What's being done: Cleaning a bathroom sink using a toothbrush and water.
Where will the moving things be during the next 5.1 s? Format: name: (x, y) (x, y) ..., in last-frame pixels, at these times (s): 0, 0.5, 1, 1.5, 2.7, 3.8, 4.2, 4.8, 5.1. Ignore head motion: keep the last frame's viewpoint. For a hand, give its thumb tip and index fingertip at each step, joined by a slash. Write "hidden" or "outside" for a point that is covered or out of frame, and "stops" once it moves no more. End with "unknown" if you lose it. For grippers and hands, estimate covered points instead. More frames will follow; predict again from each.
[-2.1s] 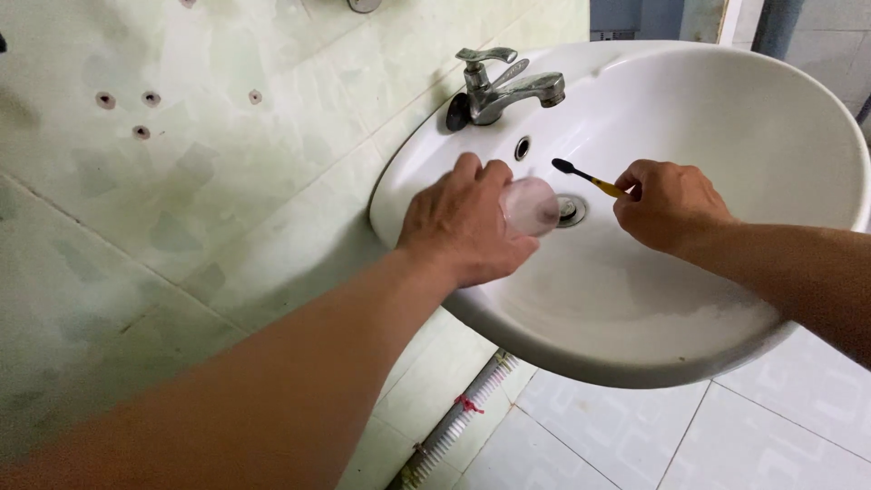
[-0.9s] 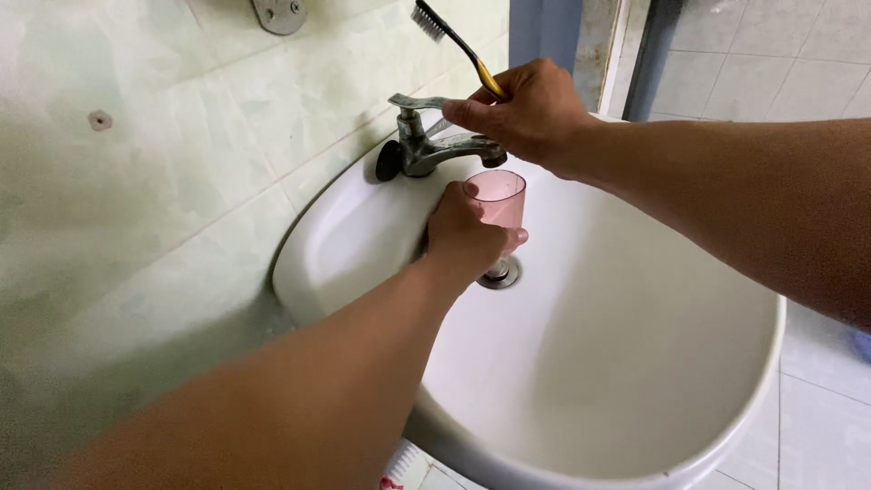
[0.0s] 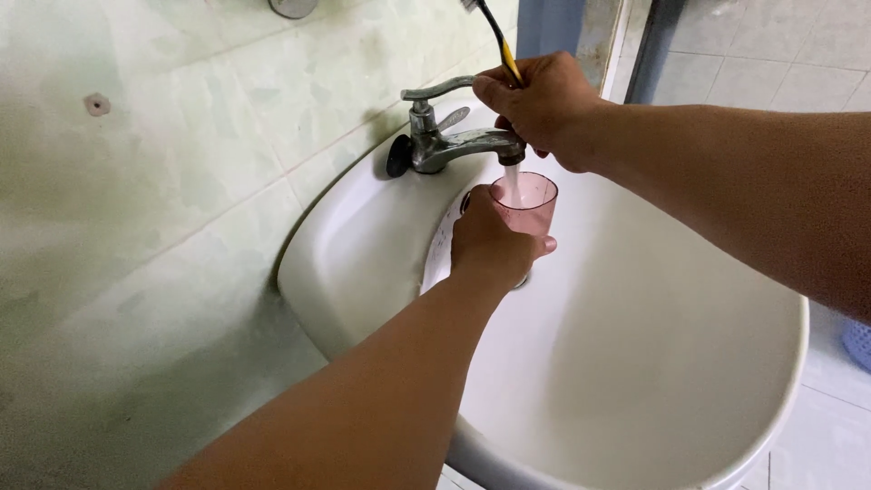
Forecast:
translucent pink plastic cup: (524, 208) (517, 209) (504, 214) (548, 283) (535, 303) (493, 268) (495, 270) stops
black and yellow toothbrush: (510, 63) (503, 65) (499, 84) (634, 204) (650, 268) (524, 254) (529, 254) (566, 271) (557, 339)
chrome faucet lever: (440, 88) (435, 89) (426, 104) (436, 102) stops
left hand: (553, 244)/(495, 193) (547, 244)/(490, 199) (544, 244)/(489, 199) (560, 334)/(518, 255) (564, 359)/(499, 264) (543, 310)/(449, 237) (545, 314)/(448, 242) (541, 317)/(451, 253) (546, 317)/(458, 258)
right hand: (478, 86)/(482, 96) (475, 88)/(465, 86) (478, 114)/(469, 109) (648, 198)/(650, 222) (664, 277)/(676, 275) (556, 262)/(562, 264) (560, 260)/(570, 261) (583, 289)/(596, 289) (568, 344)/(586, 337)

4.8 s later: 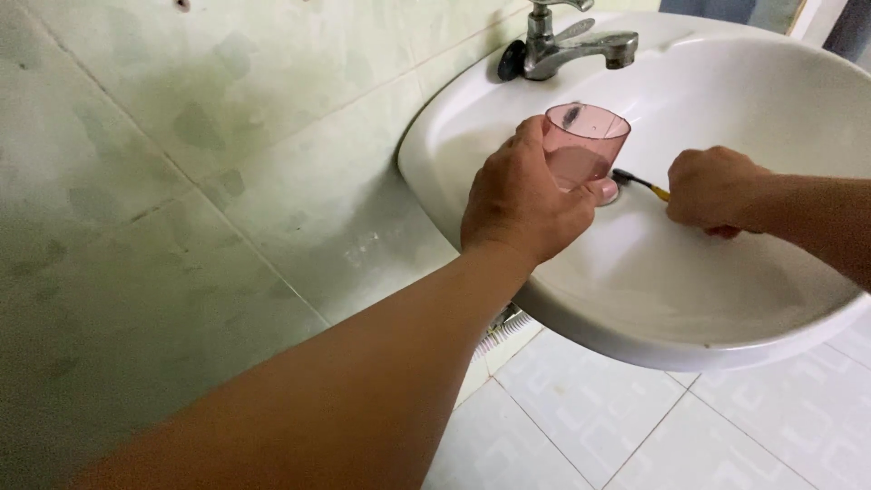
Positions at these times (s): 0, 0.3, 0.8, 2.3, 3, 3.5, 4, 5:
translucent pink plastic cup: (581, 148) (581, 151) (592, 155) (665, 140) (647, 155) (598, 136) (524, 104) (516, 100)
black and yellow toothbrush: (663, 195) (635, 255) (757, 173) (869, 198) (870, 211) (849, 182) (665, 243) (608, 187)
left hand: (613, 189)/(546, 132) (618, 188)/(551, 136) (624, 195)/(560, 140) (699, 184)/(628, 126) (682, 193)/(609, 138) (634, 182)/(570, 122) (558, 145)/(500, 88) (552, 132)/(489, 87)
right hand: (676, 214)/(692, 217) (644, 260)/(666, 258) (753, 195)/(773, 197) (863, 208)/outside (841, 233)/outside (828, 211)/(851, 200) (678, 248)/(686, 247) (590, 190)/(607, 199)

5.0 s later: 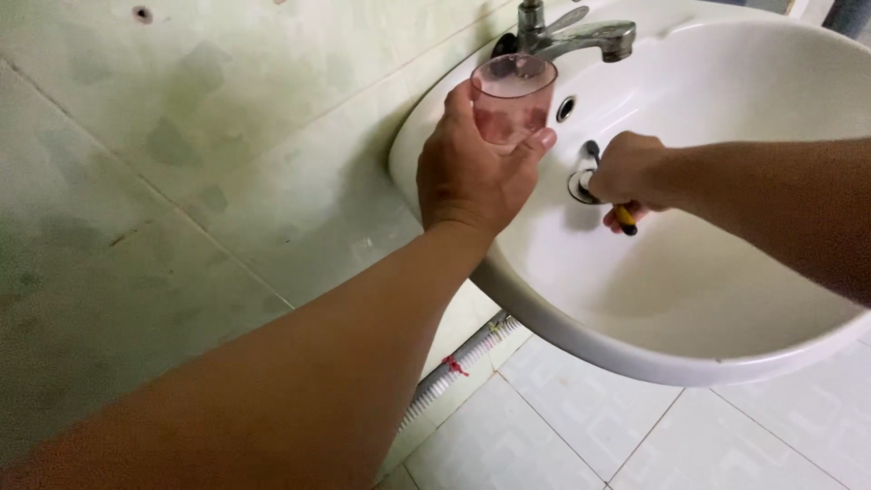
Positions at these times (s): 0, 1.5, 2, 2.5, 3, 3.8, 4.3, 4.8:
translucent pink plastic cup: (512, 103) (503, 106) (502, 104) (495, 109) (497, 108) (507, 107) (609, 54) (609, 71)
black and yellow toothbrush: (610, 186) (546, 214) (539, 199) (559, 171) (566, 125) (643, 63) (709, 60) (659, 46)
left hand: (551, 136)/(482, 89) (545, 135)/(473, 93) (545, 132)/(470, 93) (538, 136)/(464, 97) (538, 136)/(465, 96) (542, 135)/(469, 90) (655, 95)/(572, 40) (648, 104)/(573, 51)
right hand: (590, 190)/(608, 199) (543, 203)/(540, 221) (529, 191)/(533, 206) (541, 157)/(552, 174) (586, 129)/(593, 128) (659, 67)/(673, 62) (718, 62)/(741, 64) (661, 41)/(673, 39)

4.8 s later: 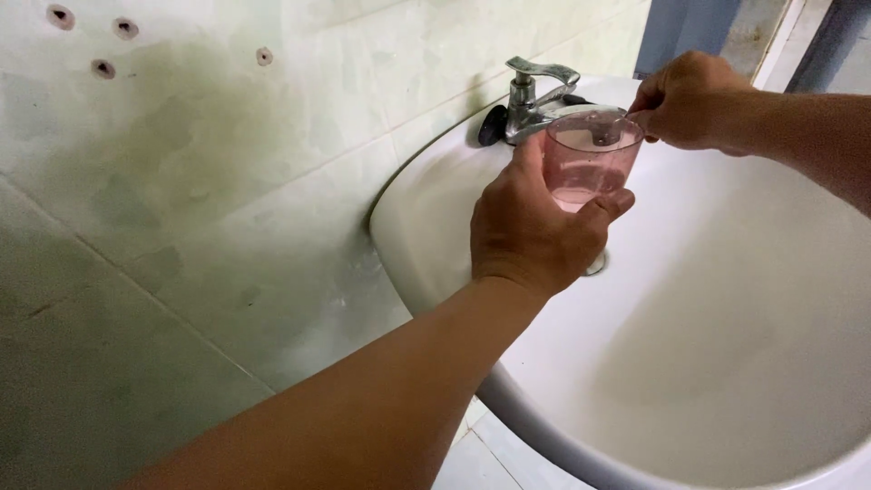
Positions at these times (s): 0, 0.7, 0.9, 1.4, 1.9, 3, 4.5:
translucent pink plastic cup: (589, 161) (554, 164) (533, 172) (510, 202) (501, 194) (498, 197) (504, 201)
black and yellow toothbrush: (634, 120) (646, 120) (613, 160) (564, 195) (548, 242) (547, 235) (592, 212)
left hand: (629, 198)/(553, 136) (598, 204)/(523, 146) (578, 210)/(495, 151) (552, 237)/(480, 183) (549, 227)/(464, 172) (547, 226)/(458, 171) (551, 233)/(470, 177)
right hand: (636, 116)/(647, 114) (645, 134)/(657, 134) (620, 165)/(635, 167) (575, 199)/(588, 204) (560, 243)/(570, 240) (557, 239)/(565, 237) (591, 227)/(598, 224)

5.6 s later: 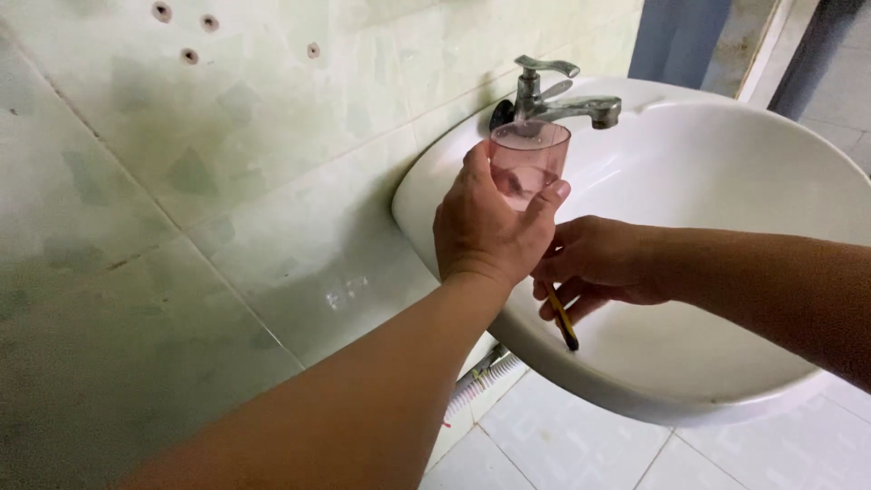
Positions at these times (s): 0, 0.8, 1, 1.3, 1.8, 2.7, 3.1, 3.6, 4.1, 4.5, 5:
translucent pink plastic cup: (527, 163) (527, 157) (525, 157) (529, 160) (527, 161) (530, 163) (531, 161) (529, 161) (480, 149) (475, 138) (447, 132)
black and yellow toothbrush: (550, 290) (553, 185) (532, 239) (572, 175) (563, 186) (619, 176) (633, 175) (582, 213) (566, 256) (574, 223) (575, 214)
left hand: (565, 185)/(498, 147) (564, 179)/(493, 143) (562, 180)/(494, 143) (566, 182)/(493, 144) (561, 181)/(493, 144) (562, 181)/(496, 145) (563, 180)/(496, 145) (562, 181)/(493, 145) (524, 163)/(445, 135) (512, 153)/(436, 127) (480, 145)/(414, 121)
right hand: (538, 260)/(536, 266) (503, 215)/(503, 232) (510, 207)/(511, 227) (548, 176)/(541, 190) (537, 204)/(535, 216) (605, 176)/(609, 188) (620, 176)/(624, 177) (574, 220)/(582, 223) (565, 259)/(574, 265) (574, 234)/(583, 236) (577, 221)/(582, 230)

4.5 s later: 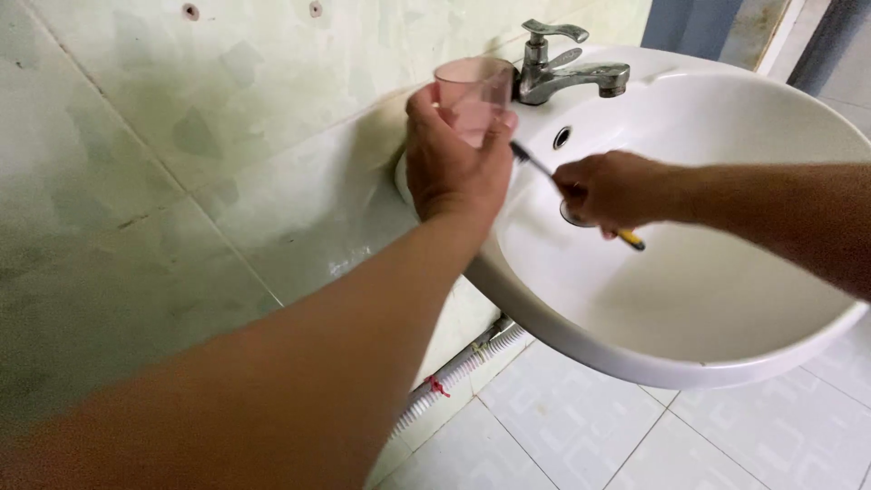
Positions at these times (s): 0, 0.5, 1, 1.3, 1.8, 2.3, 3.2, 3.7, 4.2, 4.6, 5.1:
translucent pink plastic cup: (474, 99) (446, 95) (438, 94) (434, 93) (395, 110) (387, 118) (391, 124) (405, 129) (432, 151) (442, 138) (444, 110)
black and yellow toothbrush: (572, 192) (573, 182) (547, 122) (542, 124) (539, 144) (520, 173) (571, 155) (581, 174) (544, 199) (542, 194) (535, 158)
left hand: (510, 115)/(435, 88) (479, 108)/(413, 83) (474, 108)/(403, 84) (470, 105)/(401, 84) (431, 126)/(364, 102) (422, 135)/(356, 110) (424, 145)/(365, 115) (430, 161)/(378, 117) (454, 184)/(417, 144) (464, 168)/(427, 139) (465, 131)/(419, 96)
right hand: (571, 202)/(581, 205) (574, 189)/(580, 198) (555, 129)/(557, 140) (547, 131)/(550, 147) (556, 161)/(551, 171) (539, 177)/(524, 183) (571, 172)/(563, 170) (589, 186)/(577, 188) (554, 214)/(562, 210) (560, 210)/(562, 198) (553, 165)/(548, 159)

